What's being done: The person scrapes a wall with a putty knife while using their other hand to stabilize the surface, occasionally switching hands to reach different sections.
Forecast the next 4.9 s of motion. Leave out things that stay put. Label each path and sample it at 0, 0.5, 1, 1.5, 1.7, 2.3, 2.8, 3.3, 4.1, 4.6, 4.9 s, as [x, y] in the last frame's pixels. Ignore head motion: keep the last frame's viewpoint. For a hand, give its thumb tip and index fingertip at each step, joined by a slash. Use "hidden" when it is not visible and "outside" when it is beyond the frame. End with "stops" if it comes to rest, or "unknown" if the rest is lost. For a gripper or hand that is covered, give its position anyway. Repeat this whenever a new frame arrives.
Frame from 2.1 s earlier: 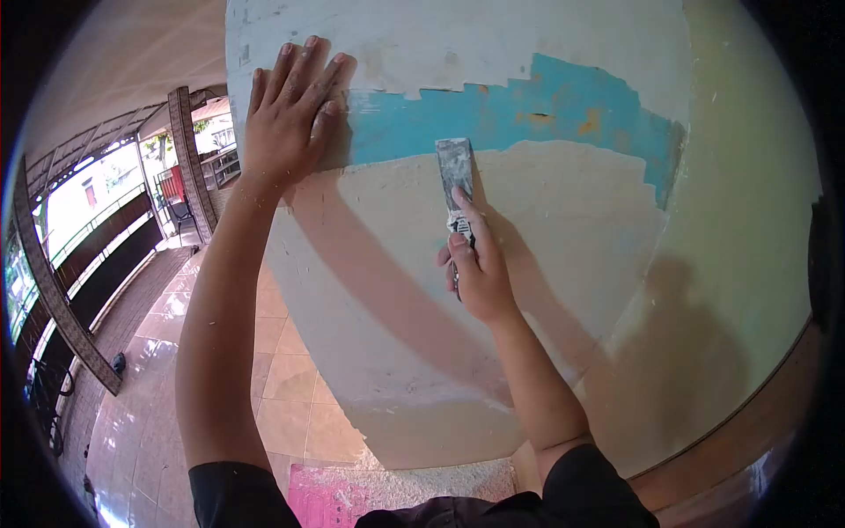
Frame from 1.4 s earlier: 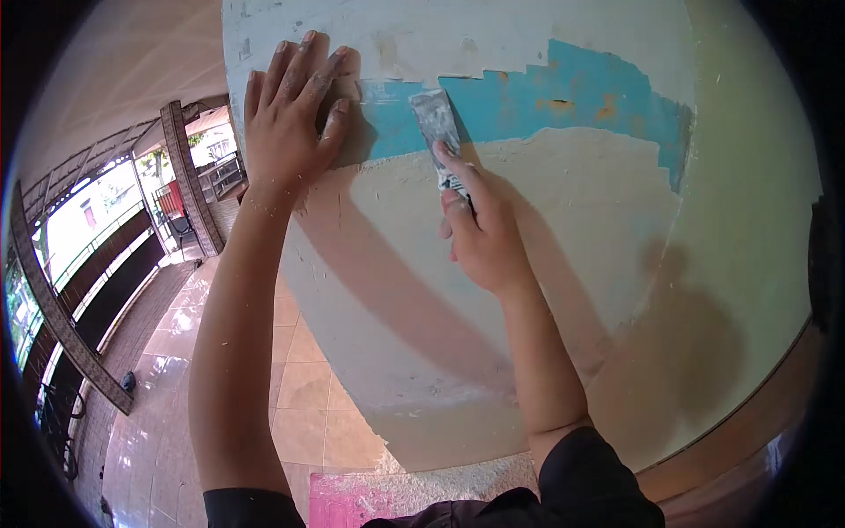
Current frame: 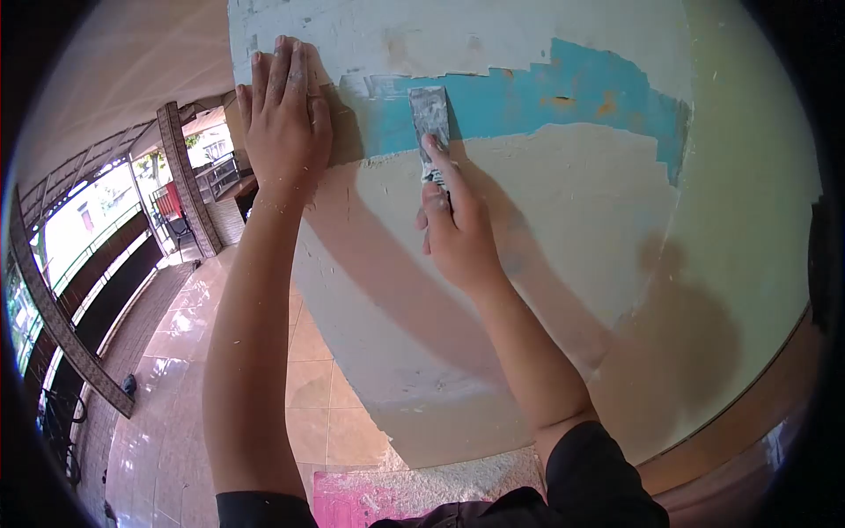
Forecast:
putty knife with red and black handle: [433, 156] [413, 166] [388, 156] [386, 169] [453, 190] [608, 111] [577, 96] [579, 99] [448, 76] [584, 108] [659, 129]
right hand: [426, 196]/[422, 152] [409, 195]/[396, 160] [384, 186]/[368, 175] [376, 202]/[363, 186] [448, 211]/[453, 175] [622, 129]/[619, 102] [599, 112]/[583, 83] [597, 111]/[579, 81] [477, 87]/[455, 62] [605, 130]/[595, 97] [668, 154]/[666, 129]

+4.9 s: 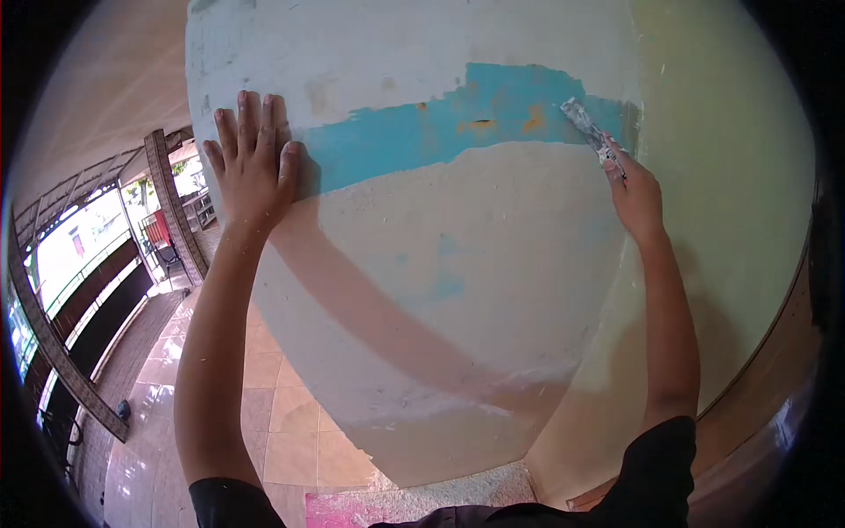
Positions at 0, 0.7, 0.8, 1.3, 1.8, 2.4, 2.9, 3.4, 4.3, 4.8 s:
putty knife with red and black handle: [595, 137] [614, 57] [610, 58] [618, 8] [613, 16] outside outside outside outside outside
left hand: [287, 142]/[271, 96] [454, 38]/outside [446, 23]/outside outside outside unknown
right hand: [606, 161]/[604, 135] [617, 83]/[617, 68] [617, 78]/[619, 65] [618, 30]/[623, 18] [614, 43]/[621, 28] [614, 13]/[623, 3] [623, 12]/[628, 1] outside outside outside

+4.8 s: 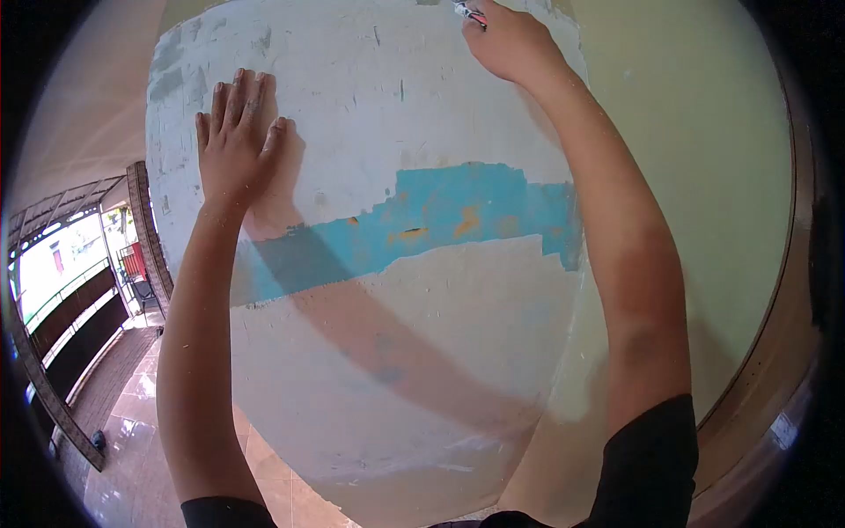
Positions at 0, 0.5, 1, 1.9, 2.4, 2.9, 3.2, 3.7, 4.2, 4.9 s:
putty knife with red and black handle: [461, 7] [447, 16] [492, 9] [512, 56] [534, 259] [541, 251] [553, 240] [573, 237] [588, 237] [579, 243]
right hand: [477, 27]/[489, 20] [466, 38]/[475, 32] [503, 28]/[510, 19] [519, 87]/[524, 72] [527, 298]/[541, 266] [540, 293]/[551, 255] [550, 283]/[560, 250] [571, 277]/[580, 244] [584, 270]/[594, 244] [576, 278]/[586, 250]

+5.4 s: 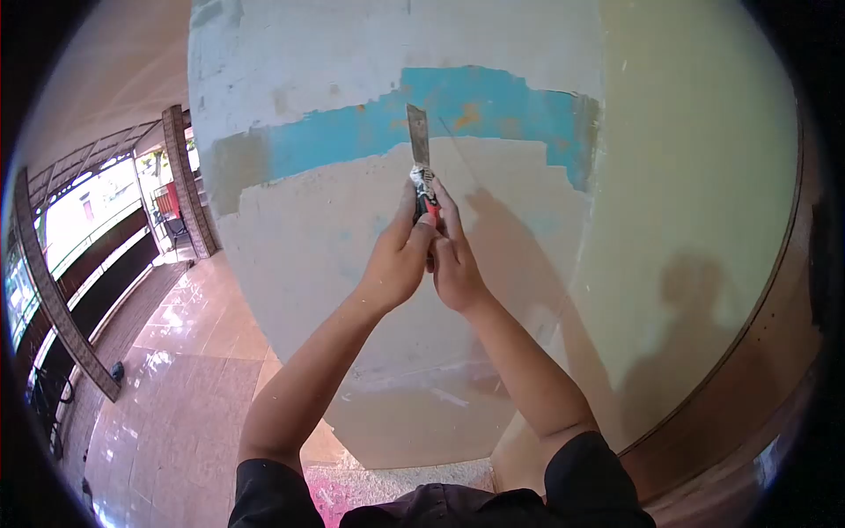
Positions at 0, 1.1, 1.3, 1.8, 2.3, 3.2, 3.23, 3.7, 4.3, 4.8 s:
putty knife with red and black handle: [421, 170] [222, 193] [225, 217] [207, 194] [220, 199] [245, 186] [244, 182] [232, 181] [250, 176] [262, 175]
left hand: [426, 217]/[412, 186] [231, 223]/[212, 193] [234, 245]/[215, 217] [212, 226]/[200, 197] [230, 231]/[216, 198] [255, 224]/[241, 185] [254, 222]/[240, 182] [241, 218]/[227, 183] [263, 216]/[248, 174] [274, 217]/[258, 174]
right hand: [431, 229]/[440, 184] [411, 60]/[420, 27] [416, 59]/[425, 27] [418, 58]/[427, 27] [422, 65]/[427, 32] stops

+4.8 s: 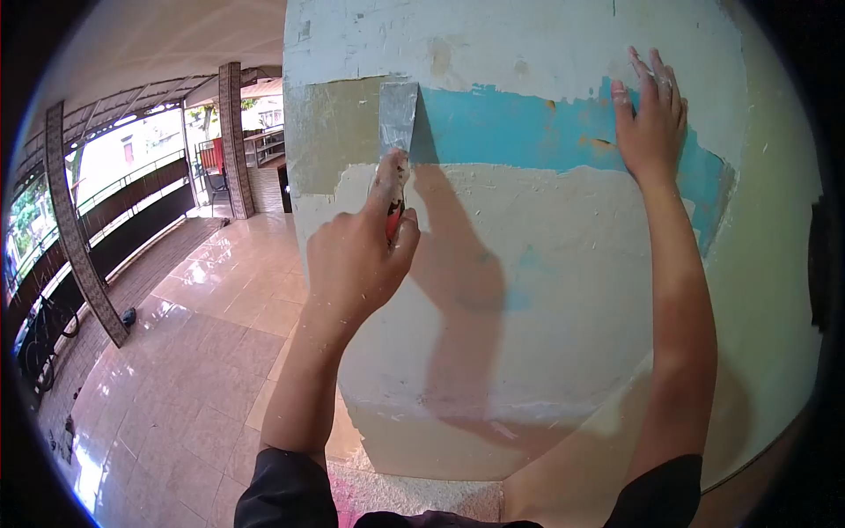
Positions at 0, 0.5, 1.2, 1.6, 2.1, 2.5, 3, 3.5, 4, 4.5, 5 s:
putty knife with red and black handle: [395, 156] [411, 165] [434, 164] [456, 154] [475, 165] [496, 161] [520, 167] [546, 179] [570, 170] [605, 164] [351, 185]
left hand: [403, 220]/[387, 152] [416, 225]/[405, 159] [439, 224]/[428, 157] [460, 225]/[452, 151] [480, 229]/[473, 157] [501, 229]/[493, 155] [523, 232]/[518, 162] [547, 238]/[544, 168] [575, 229]/[569, 160] [608, 223]/[601, 155] [346, 243]/[348, 191]

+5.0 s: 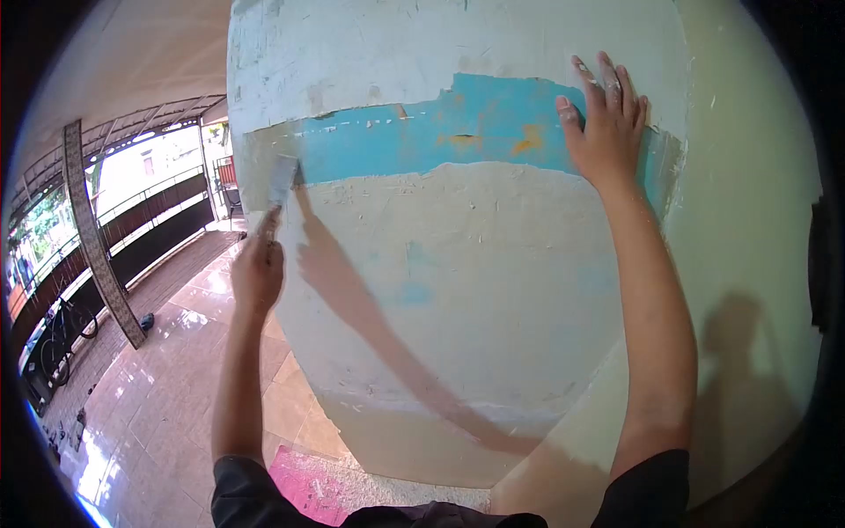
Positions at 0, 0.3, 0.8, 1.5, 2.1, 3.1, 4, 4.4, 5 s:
putty knife with red and black handle: [275, 205] [265, 181] [421, 148] [541, 158] [504, 122] [425, 208] [589, 214] [600, 200] [637, 204]
left hand: [274, 247]/[270, 209] [255, 216]/[257, 182] [402, 188]/[428, 146] [548, 194]/[538, 149] [312, 149]/[303, 105] [265, 153]/[254, 115] unknown
right hand: [563, 99]/[576, 61] [562, 103]/[575, 65] [563, 112]/[576, 74] [540, 243]/[544, 183] [556, 156]/[535, 121] [435, 264]/[438, 220] [566, 264]/[598, 232] [579, 248]/[608, 221] [616, 247]/[645, 221]

